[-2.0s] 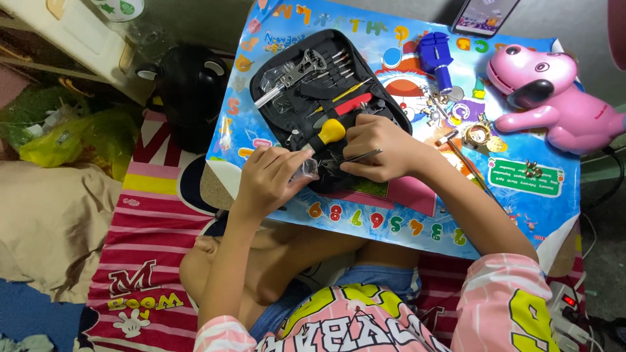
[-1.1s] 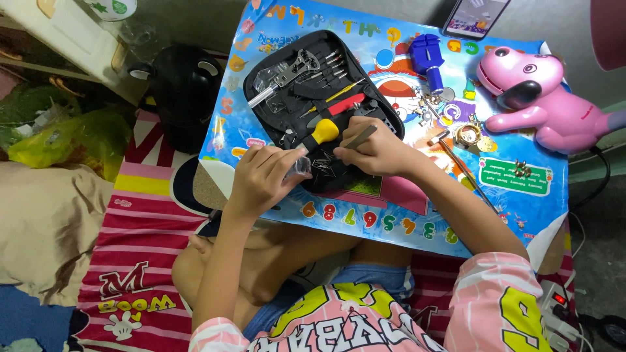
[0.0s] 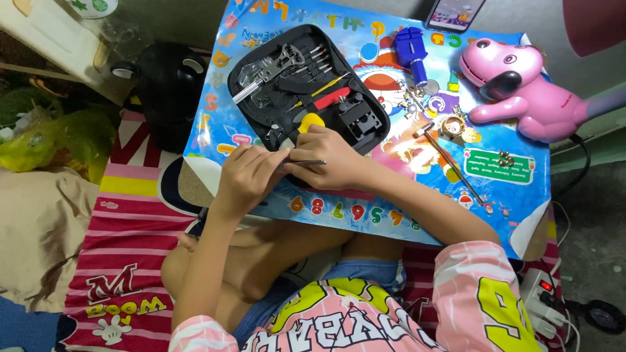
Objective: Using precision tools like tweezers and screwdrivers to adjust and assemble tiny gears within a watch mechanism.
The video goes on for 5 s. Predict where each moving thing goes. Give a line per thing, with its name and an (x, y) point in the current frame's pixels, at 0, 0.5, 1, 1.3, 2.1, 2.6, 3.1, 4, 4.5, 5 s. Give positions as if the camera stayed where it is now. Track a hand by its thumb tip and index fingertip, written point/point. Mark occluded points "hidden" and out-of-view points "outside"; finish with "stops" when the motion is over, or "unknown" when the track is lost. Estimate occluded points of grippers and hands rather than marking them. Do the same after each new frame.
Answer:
metal tweezers: (305, 162) (353, 123) (325, 192) (331, 178) (339, 164) (319, 176) (313, 176) (312, 173) (324, 179) (315, 177)
small clear plastic container: (284, 164) (279, 159) (268, 156) (268, 161) (249, 160) (250, 155) (255, 158) stops
left hand: (286, 159)/(289, 148) (281, 154)/(280, 149) (278, 151)/(264, 139) (275, 151)/(268, 145) (236, 156)/(216, 129) (236, 155)/(218, 127) (244, 156)/(225, 126) (252, 159)/(232, 128) (252, 161)/(234, 129) (256, 163)/(237, 131)
right hand: (287, 165)/(302, 169) (332, 121)/(332, 141) (310, 189)/(330, 183) (314, 174)/(331, 170) (320, 164)/(322, 173) (304, 177)/(304, 179) (298, 176)/(300, 180) (296, 172)/(299, 175) (304, 177)/(305, 177) (297, 178)/(298, 176)

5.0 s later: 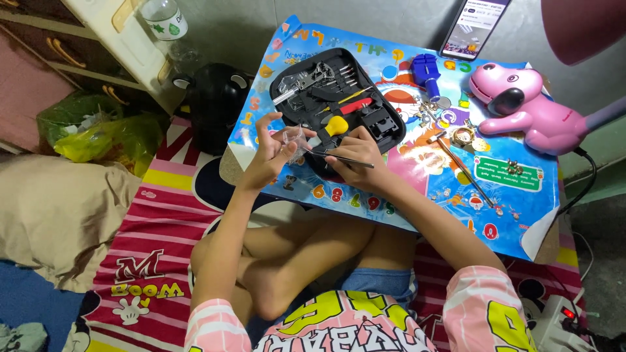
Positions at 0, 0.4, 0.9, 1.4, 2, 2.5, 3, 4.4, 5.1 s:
metal tweezers: (341, 158) (348, 156) (363, 159) (364, 155) (347, 153) (337, 156) (342, 160) (334, 115) (326, 112)
small clear plastic container: (294, 140) (292, 141) (300, 139) (307, 144) (323, 148) (314, 156) (313, 151) (297, 137) (299, 139)
left hand: (293, 143)/(282, 113) (293, 143)/(281, 113) (302, 149)/(291, 117) (316, 151)/(312, 134) (318, 154)/(328, 150) (321, 160)/(325, 155) (319, 155)/(322, 149) (302, 137)/(298, 118) (301, 141)/(299, 121)
right hand: (327, 156)/(326, 158) (333, 152)/(327, 154) (343, 150)/(332, 150) (341, 146)/(330, 154) (326, 140)/(329, 154) (319, 145)/(325, 156) (322, 148)/(326, 160) (322, 121)/(338, 127) (316, 120)/(333, 126)

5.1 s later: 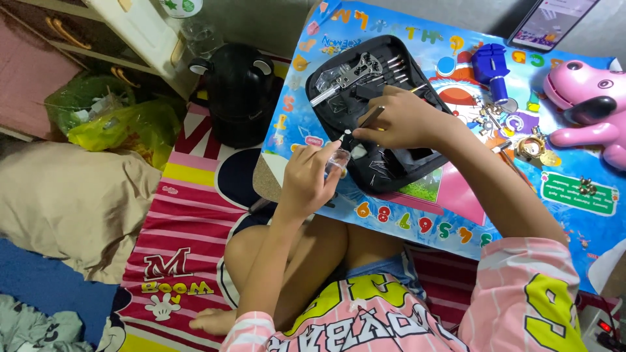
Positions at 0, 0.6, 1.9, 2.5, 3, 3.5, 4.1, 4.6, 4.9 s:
metal tweezers: (368, 120) (376, 115) (375, 171) (364, 168) (398, 171) (399, 167) (398, 157) (397, 146) (400, 143)
small clear plastic container: (338, 159) (334, 160) (345, 171) (348, 173) (321, 165) (331, 167) (345, 169) (341, 182) (339, 175)
left hand: (339, 159)/(340, 140) (339, 160)/(337, 141) (348, 173)/(350, 151) (349, 169)/(356, 166) (321, 154)/(310, 155) (335, 164)/(325, 153) (349, 166)/(349, 149) (352, 191)/(354, 167) (340, 185)/(350, 160)
right hand: (355, 131)/(375, 136) (367, 131)/(381, 137) (361, 168)/(382, 175) (354, 173)/(371, 175) (382, 176)/(400, 176) (386, 173)/(372, 160) (380, 170)/(382, 164) (386, 163)/(388, 155) (387, 160)/(390, 153)

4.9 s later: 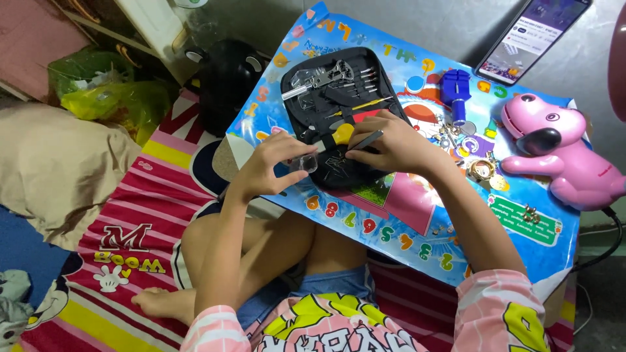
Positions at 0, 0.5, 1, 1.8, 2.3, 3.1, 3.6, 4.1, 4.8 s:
metal tweezers: (364, 142) (363, 149) (366, 151) (363, 159) (353, 170) (332, 154) (326, 158) (321, 159) (342, 153)
small clear plastic container: (305, 163) (306, 164) (308, 166) (308, 157) (304, 150) (301, 156) (300, 158) (297, 162) (311, 160)
left hand: (306, 173)/(317, 150) (313, 180)/(317, 146) (316, 181)/(318, 149) (316, 172)/(315, 144) (314, 164)/(310, 135) (310, 167)/(305, 138) (312, 170)/(307, 143) (312, 175)/(312, 148) (315, 175)/(316, 147)
right hand: (350, 155)/(354, 150) (350, 158)/(354, 153) (351, 161)/(354, 157) (350, 163)/(354, 162) (343, 161)/(354, 168) (313, 155)/(323, 158) (310, 157)/(316, 159) (308, 166)/(326, 165) (323, 164)/(338, 165)

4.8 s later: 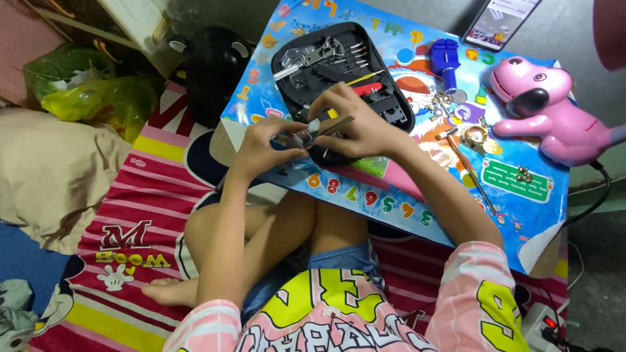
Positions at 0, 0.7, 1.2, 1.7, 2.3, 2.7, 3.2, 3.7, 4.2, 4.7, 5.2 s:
metal tweezers: (332, 128) (356, 117) (358, 118) (341, 134) (328, 142) (358, 120) (350, 123) (345, 131) (353, 131) (327, 155) (312, 150)
left hand: (306, 155)/(305, 126) (307, 158)/(306, 131) (306, 160)/(306, 133) (306, 166)/(306, 137) (294, 152)/(297, 138) (290, 144)/(291, 128) (294, 146)/(294, 127) (298, 150)/(297, 130) (299, 159)/(300, 131) (302, 164)/(304, 135) (302, 162)/(301, 141)
right hand: (314, 141)/(329, 141) (339, 131)/(338, 109) (335, 131)/(336, 122) (314, 142)/(324, 143) (307, 146)/(324, 145) (345, 129)/(360, 127) (340, 131)/(358, 129) (342, 136)/(351, 135) (343, 129)/(348, 127) (306, 156)/(317, 154) (293, 157)/(309, 153)

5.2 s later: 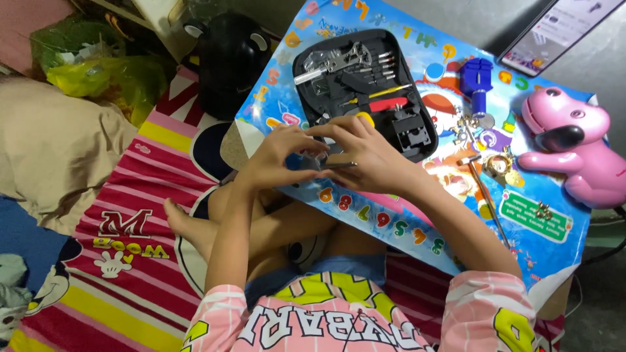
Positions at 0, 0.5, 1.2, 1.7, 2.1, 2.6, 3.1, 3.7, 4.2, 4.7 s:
metal tweezers: (337, 165) (391, 125) (369, 149) (381, 139) (377, 147) (365, 154) (365, 154) (350, 140) (334, 164) (342, 150)
small clear plastic container: (320, 161) (317, 151) (316, 154) (317, 155) (318, 156) (314, 168) (312, 181) (307, 181) stops
left hand: (324, 175)/(325, 152) (319, 164)/(320, 139) (327, 165)/(322, 142) (323, 166)/(321, 140) (322, 168)/(323, 142) (322, 178)/(327, 153) (313, 194)/(321, 175) stops
right hand: (316, 172)/(333, 166) (372, 137)/(392, 145) (354, 151)/(377, 156) (358, 143)/(376, 155) (348, 153)/(356, 158) (346, 161)/(359, 163) (346, 154)/(358, 154) (330, 144)/(351, 160) (320, 157)/(334, 169) (326, 143)/(338, 158)

